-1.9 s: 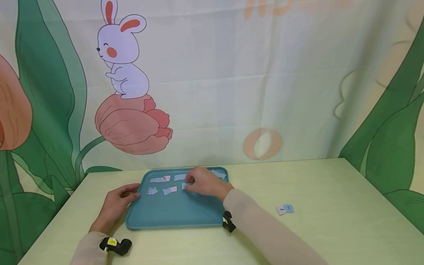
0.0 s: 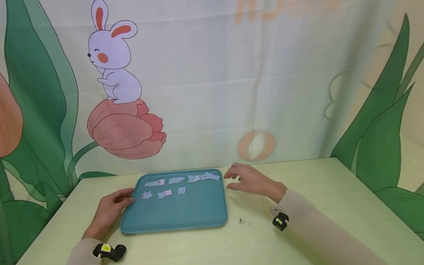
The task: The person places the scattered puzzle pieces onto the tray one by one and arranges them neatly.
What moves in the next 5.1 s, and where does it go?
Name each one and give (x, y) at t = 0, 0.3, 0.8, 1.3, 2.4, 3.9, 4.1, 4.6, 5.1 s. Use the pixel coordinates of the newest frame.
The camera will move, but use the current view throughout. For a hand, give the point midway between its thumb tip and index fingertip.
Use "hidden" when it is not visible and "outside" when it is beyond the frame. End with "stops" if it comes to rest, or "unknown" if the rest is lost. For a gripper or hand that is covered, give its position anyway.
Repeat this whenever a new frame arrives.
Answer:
pink and blue puzzle piece: (279, 211) (279, 211) (279, 211) (279, 211) (279, 210) (231, 185) (225, 183) (213, 181) (204, 183)
right hand: (226, 179) (238, 184) (257, 193) (270, 201) (274, 204) (231, 183) (225, 181) (213, 180) (205, 180)

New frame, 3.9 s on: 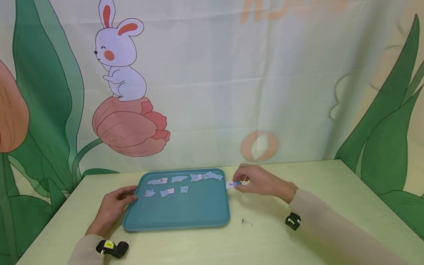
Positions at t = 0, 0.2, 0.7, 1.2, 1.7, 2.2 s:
pink and blue puzzle piece: (234, 185) (228, 183) (216, 181) (207, 182) (203, 182) (200, 186)
right hand: (234, 182) (227, 181) (216, 179) (208, 180) (204, 180) (201, 182)

